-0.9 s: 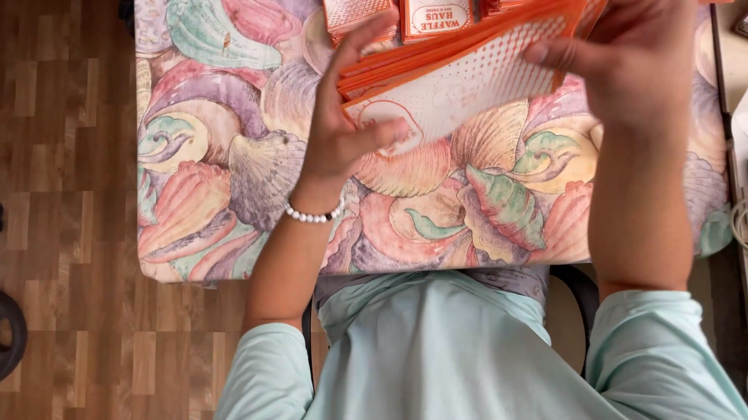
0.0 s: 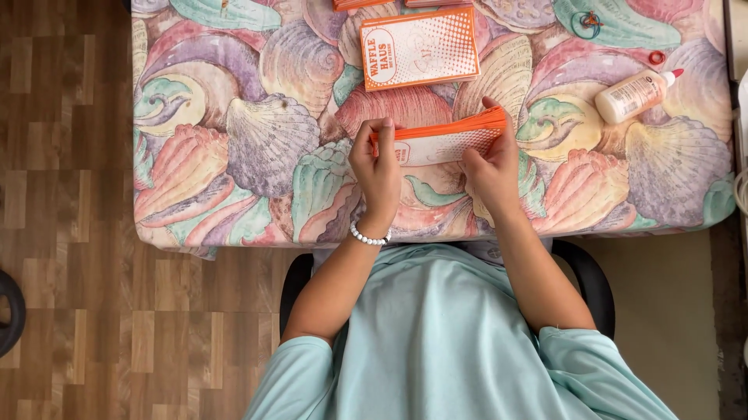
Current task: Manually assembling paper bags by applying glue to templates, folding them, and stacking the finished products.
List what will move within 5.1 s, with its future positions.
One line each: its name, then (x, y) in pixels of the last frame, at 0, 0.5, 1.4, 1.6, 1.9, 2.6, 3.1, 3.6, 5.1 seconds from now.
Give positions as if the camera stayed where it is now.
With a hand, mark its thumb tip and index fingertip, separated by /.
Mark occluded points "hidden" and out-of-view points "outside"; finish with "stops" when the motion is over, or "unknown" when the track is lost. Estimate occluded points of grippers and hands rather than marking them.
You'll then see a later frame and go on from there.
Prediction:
stack of orange and white paper bags: (420, 48) (420, 48) (420, 48) (420, 48) (428, 44) (425, 47) (424, 47) (420, 61) (386, 70)
stack of orange and white bag templates: (438, 140) (425, 148) (509, 149) (513, 159) stops
left hand: (388, 119)/(399, 130) (391, 126)/(400, 139) (393, 114)/outside (392, 104)/outside (397, 94)/outside (394, 101)/outside (395, 103)/outside (409, 81)/(403, 8) (368, 73)/(363, 52)
right hand: (473, 164)/(484, 107) (473, 146)/(458, 106) (562, 138)/(543, 134) (570, 153)/(550, 143) stops

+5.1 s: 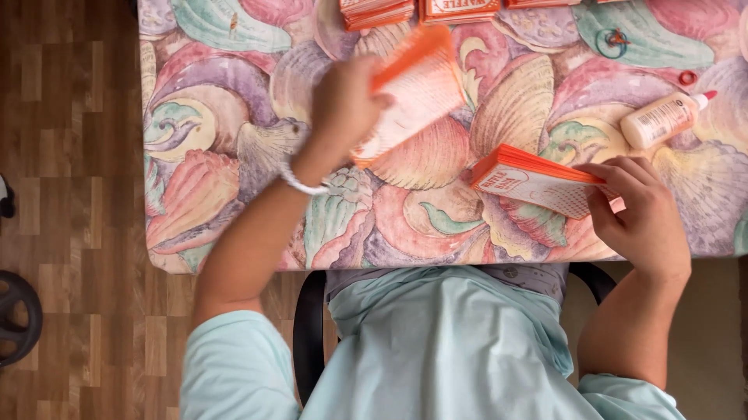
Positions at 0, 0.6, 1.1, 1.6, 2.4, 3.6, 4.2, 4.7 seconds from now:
stack of orange and white paper bags: (406, 96) (191, 0) (184, 9) (192, 35) stops
stack of orange and white bag templates: (540, 183) (544, 184) (546, 184) (533, 163) (498, 173) (487, 137) (449, 102) (445, 113)
left hand: (385, 95)/(381, 73) outside outside unknown
right hand: (599, 187)/(580, 167) (599, 190)/(587, 172) (605, 191)/(595, 171) (596, 171)/(583, 156) (541, 173)/(548, 143) (433, 179)/(442, 134) (501, 140)/(498, 114) (437, 139)/(449, 115)

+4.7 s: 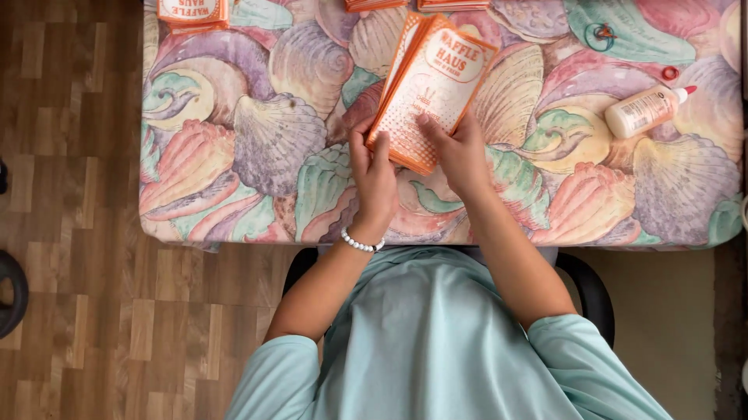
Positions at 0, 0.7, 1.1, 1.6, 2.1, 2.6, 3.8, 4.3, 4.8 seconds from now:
stack of orange and white bag templates: (432, 93) (433, 158) (426, 170) (372, 169) (291, 176) (212, 203) (104, 123) (326, 72) (441, 46)
Waffle Haus bag template: hidden (517, 143) (555, 151) stops
left hand: (382, 130)/(375, 115) (437, 174)/(432, 165) (432, 185)/(429, 174) (383, 189)/(378, 172) (310, 199)/(299, 180) (241, 215)/(228, 193) (143, 119)/(103, 83) unknown
right hand: (424, 118)/(437, 98) (548, 159)/(549, 160) (461, 183)/(481, 166) (435, 183)/(466, 150) (400, 174)/(425, 135) (314, 190)/(333, 132) (279, 172)/(293, 141) (380, 153)/(400, 111) (533, 159)/(544, 138)

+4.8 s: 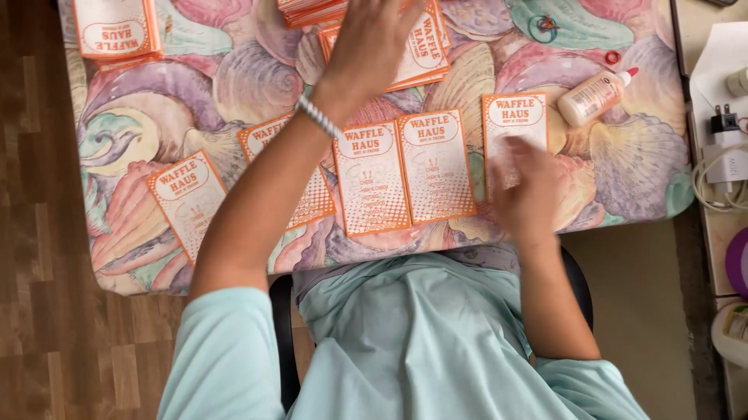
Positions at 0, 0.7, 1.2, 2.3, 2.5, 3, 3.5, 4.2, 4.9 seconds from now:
stack of orange and white bag templates: (395, 49) (395, 49) (395, 49) (395, 49) (395, 49) (395, 49) (393, 54) (398, 57) (377, 105)
Waffle Haus bag template: (515, 140) (512, 141) (514, 142) (495, 157) (497, 157) (487, 151) (487, 151) (487, 151) (479, 149)
glue bottle with red tip: (593, 98) (619, 105) (626, 144) (552, 160) (560, 147) (562, 139) (560, 143) (565, 143) (534, 187)
right hand: (498, 158)/(505, 137) (608, 108)/(633, 112) (622, 151)/(632, 148) (572, 163)/(570, 155) (574, 148)/(578, 145) (573, 140)/(577, 130) (571, 141)/(575, 133) (575, 145)/(579, 135) (536, 178)/(553, 165)

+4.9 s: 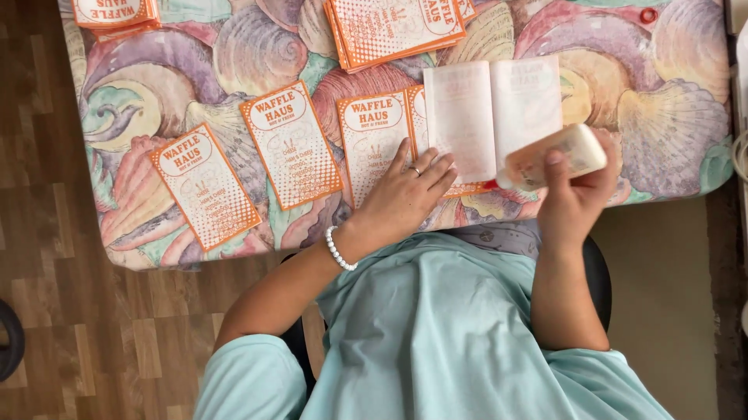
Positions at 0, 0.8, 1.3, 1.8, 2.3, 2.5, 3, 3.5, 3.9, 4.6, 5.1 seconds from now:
glue bottle with red tip: (553, 159) (514, 155) (488, 166) (472, 173) (479, 173) (478, 174) (491, 174) (490, 175) (498, 172) (532, 172) (559, 172)
left hand: (438, 193)/(454, 170) (429, 175)/(439, 180) (427, 182)/(421, 187) (424, 186)/(425, 185) (421, 191)/(424, 187) (420, 191)/(422, 189) (420, 189)/(419, 191) stops
right hand: (556, 149)/(575, 135) (528, 144)/(535, 138) (487, 161)/(505, 149) (469, 174)/(494, 155) (477, 175)/(503, 156) (475, 176)/(502, 157) (491, 177)/(518, 160) (490, 176)/(516, 161) (496, 174)/(522, 159) (529, 173)/(556, 164) (559, 170)/(585, 165)

